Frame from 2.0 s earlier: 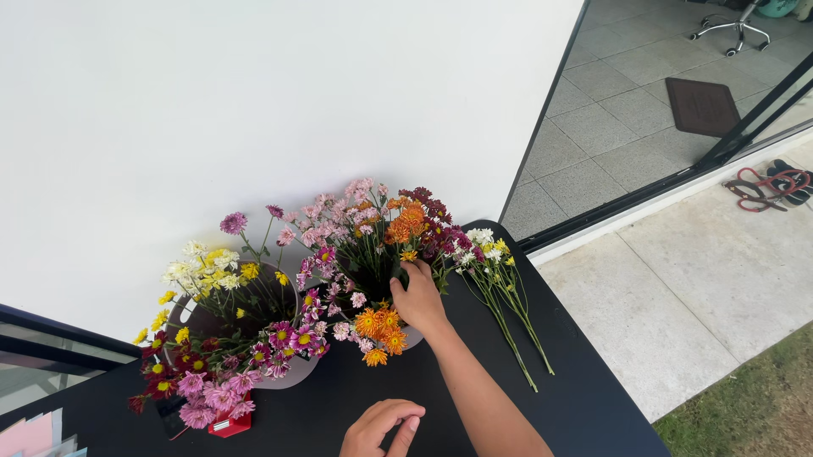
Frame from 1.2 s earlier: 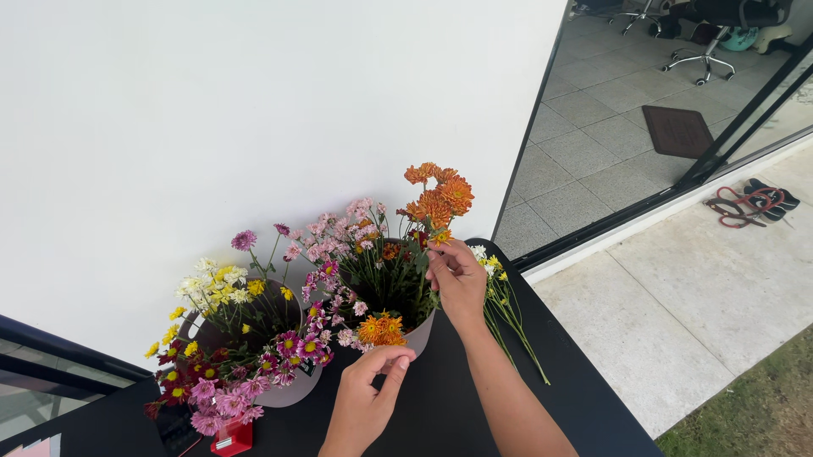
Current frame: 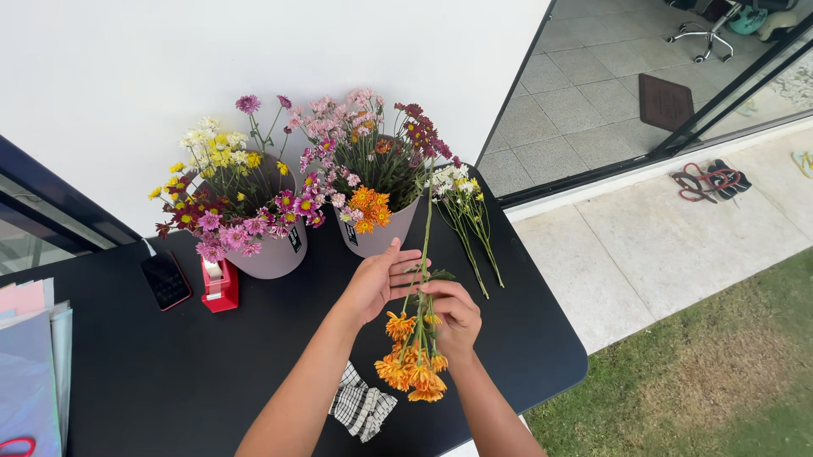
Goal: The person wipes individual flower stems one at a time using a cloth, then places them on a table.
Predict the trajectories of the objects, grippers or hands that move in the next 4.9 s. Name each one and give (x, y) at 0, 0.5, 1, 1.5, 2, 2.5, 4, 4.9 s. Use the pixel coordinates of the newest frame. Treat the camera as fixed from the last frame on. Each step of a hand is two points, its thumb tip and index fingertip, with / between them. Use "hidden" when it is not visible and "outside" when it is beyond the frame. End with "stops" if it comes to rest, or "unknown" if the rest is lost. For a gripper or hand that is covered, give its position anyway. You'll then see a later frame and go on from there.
orange chrysanthemum stem: (420, 298) (392, 456) outside outside outside outside outside outside
left hand: (397, 238)/(420, 255) (417, 398)/(428, 414) outside outside outside outside outside outside
right hand: (425, 298)/(426, 314) outside outside outside outside outside outside outside

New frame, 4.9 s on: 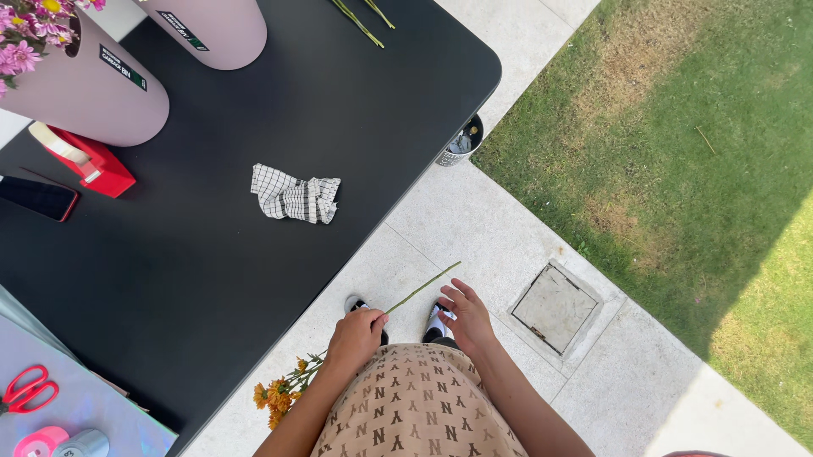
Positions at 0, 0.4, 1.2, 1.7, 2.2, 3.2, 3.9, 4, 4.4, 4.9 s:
orange chrysanthemum stem: (382, 315) (295, 310) (255, 297) (323, 292) (358, 309) (365, 320) (353, 299) (362, 297) (360, 299) (351, 297)
black and white checkered cloth: (295, 197) (295, 197) (326, 237) (336, 275) (416, 261) (406, 276) (413, 282) (386, 289) (377, 286) (382, 276)
left hand: (383, 317)/(383, 328) (295, 315)/(303, 317) (253, 299)/(262, 301) (331, 291)/(337, 299) (353, 310)/(355, 327) (355, 324)/(363, 341) (354, 308)/(355, 311) (363, 303)/(361, 304) (358, 308)/(355, 324) (353, 299)/(348, 315)
right hand: (443, 289)/(452, 281) (370, 246)/(376, 238) (325, 236)/(326, 236) (332, 263)/(338, 264) (424, 247)/(420, 251) (405, 263)/(410, 263) (417, 271)/(414, 266) (385, 289)/(387, 276) (370, 276)/(376, 273) (375, 264)/(381, 257)

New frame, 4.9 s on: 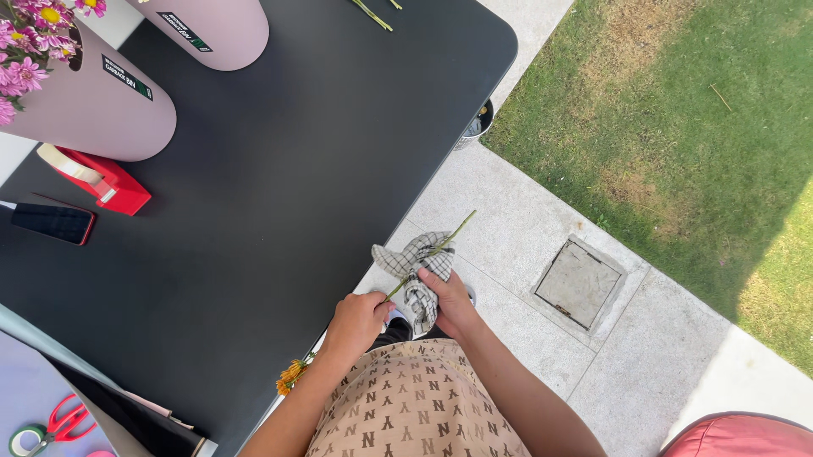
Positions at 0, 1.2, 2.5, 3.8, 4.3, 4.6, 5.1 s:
orange chrysanthemum stem: (386, 298) (380, 294) (383, 294) (388, 303) (398, 311) (394, 316) (396, 302)
black and white checkered cloth: (418, 274) (421, 272) (432, 267) (438, 272) (452, 254) (505, 233) (425, 292)
left hand: (388, 301)/(385, 317) (375, 302)/(377, 311) (378, 300)/(387, 316) (382, 309)/(391, 328) (393, 313)/(398, 334) (390, 321)/(394, 342) (394, 307)/(397, 321)
right hand: (411, 263)/(414, 255) (420, 272)/(422, 259) (432, 257)/(432, 253) (443, 262)/(441, 258) (455, 244)/(459, 241) (517, 217)/(510, 221) (423, 287)/(425, 279)

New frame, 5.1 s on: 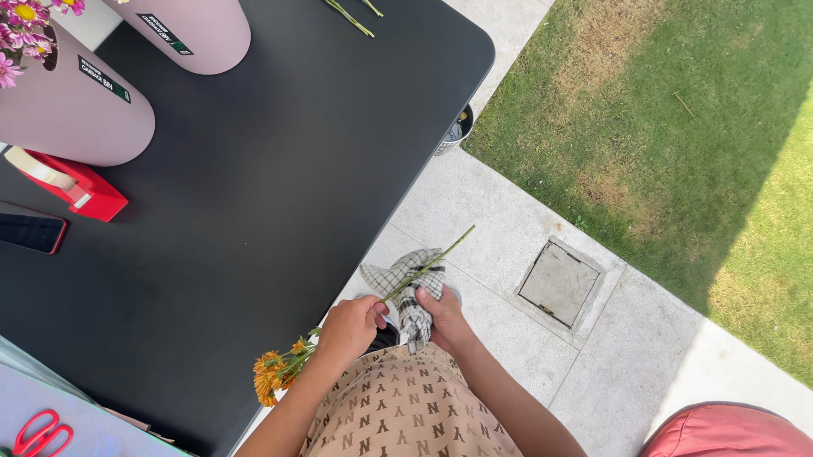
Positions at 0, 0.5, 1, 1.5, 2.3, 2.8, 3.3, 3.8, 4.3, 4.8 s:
orange chrysanthemum stem: (382, 301) (388, 309) (355, 299) (383, 301) (356, 302) (383, 292) (371, 300) (352, 302) (383, 309) (407, 329)
black and white checkered cloth: (410, 289) (445, 259) (507, 243) (404, 295) (510, 233) (402, 279) (436, 248) (528, 225) (406, 293) (479, 259)
left hand: (380, 306)/(383, 320) (387, 312)/(388, 332) (352, 305)/(360, 326) (383, 308)/(383, 318) (357, 310)/(348, 310) (385, 304)/(383, 309) (363, 307)/(367, 317) (339, 317)/(345, 326) (377, 325)/(381, 332) (398, 333)/(410, 351)
right hand: (409, 284)/(410, 277) (446, 244)/(451, 247) (523, 229)/(512, 232) (392, 291)/(396, 283) (518, 222)/(512, 224) (391, 281)/(400, 271) (430, 238)/(438, 236) (542, 216)/(530, 218) (404, 295)/(408, 284) (482, 252)/(486, 247)

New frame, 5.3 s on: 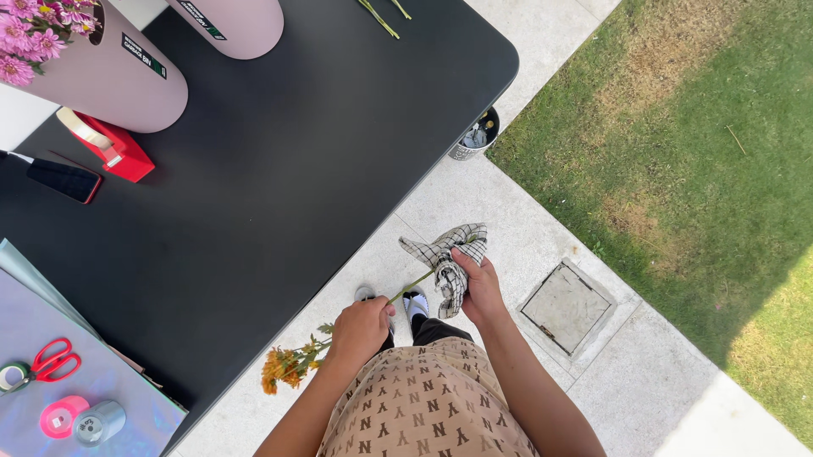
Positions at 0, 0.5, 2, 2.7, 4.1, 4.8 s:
orange chrysanthemum stem: (387, 302) (379, 293) (398, 308) (371, 318) (371, 315) (398, 324)
black and white checkered cloth: (448, 260) (502, 235) (424, 287) (514, 237) (486, 244) (442, 273)
left hand: (390, 308)/(388, 320) (376, 303)/(384, 318) (393, 317)/(398, 332) (371, 325)/(380, 341) (365, 320)/(374, 339) (394, 328)/(403, 349)
right hand: (451, 249)/(456, 249) (514, 222)/(509, 224) (420, 282)/(424, 274) (523, 221)/(517, 221) (492, 231)/(490, 230) (441, 264)/(447, 260)

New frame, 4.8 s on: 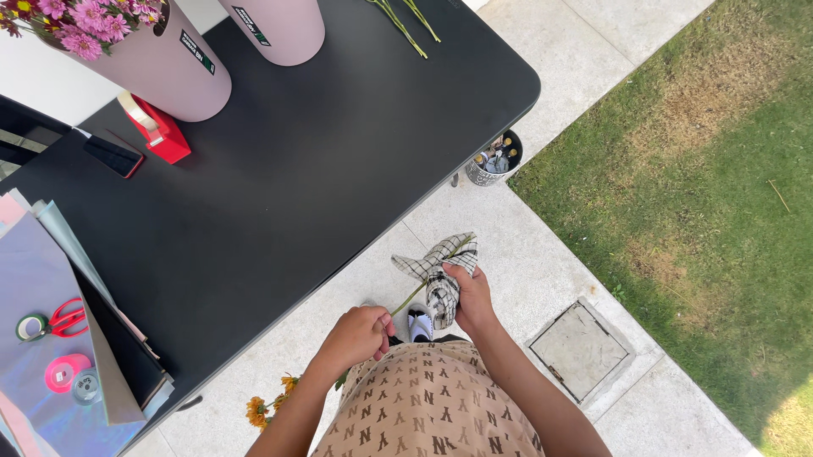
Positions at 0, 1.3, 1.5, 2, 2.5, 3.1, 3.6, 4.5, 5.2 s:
orange chrysanthemum stem: (389, 316) (395, 313) (380, 312) (382, 310) (376, 308) (382, 299) (377, 315) (305, 310) (177, 276)
black and white checkered cloth: (440, 272) (462, 259) (491, 247) (414, 280) (441, 252) (397, 289) (445, 251) (439, 171) (284, 269)
left hand: (385, 320)/(390, 342) (382, 322)/(393, 333) (368, 320)/(379, 333) (384, 314)/(377, 327) (377, 316)/(376, 323) (382, 310)/(382, 312) (377, 325)/(374, 331) (299, 320)/(302, 319) (212, 291)/(213, 279)
right hand: (439, 263)/(447, 261) (460, 253)/(468, 250) (496, 236)/(500, 236) (412, 276)/(411, 269) (441, 240)/(447, 238) (393, 284)/(399, 273) (446, 240)/(451, 240) (428, 189)/(440, 169) (282, 283)/(278, 265)

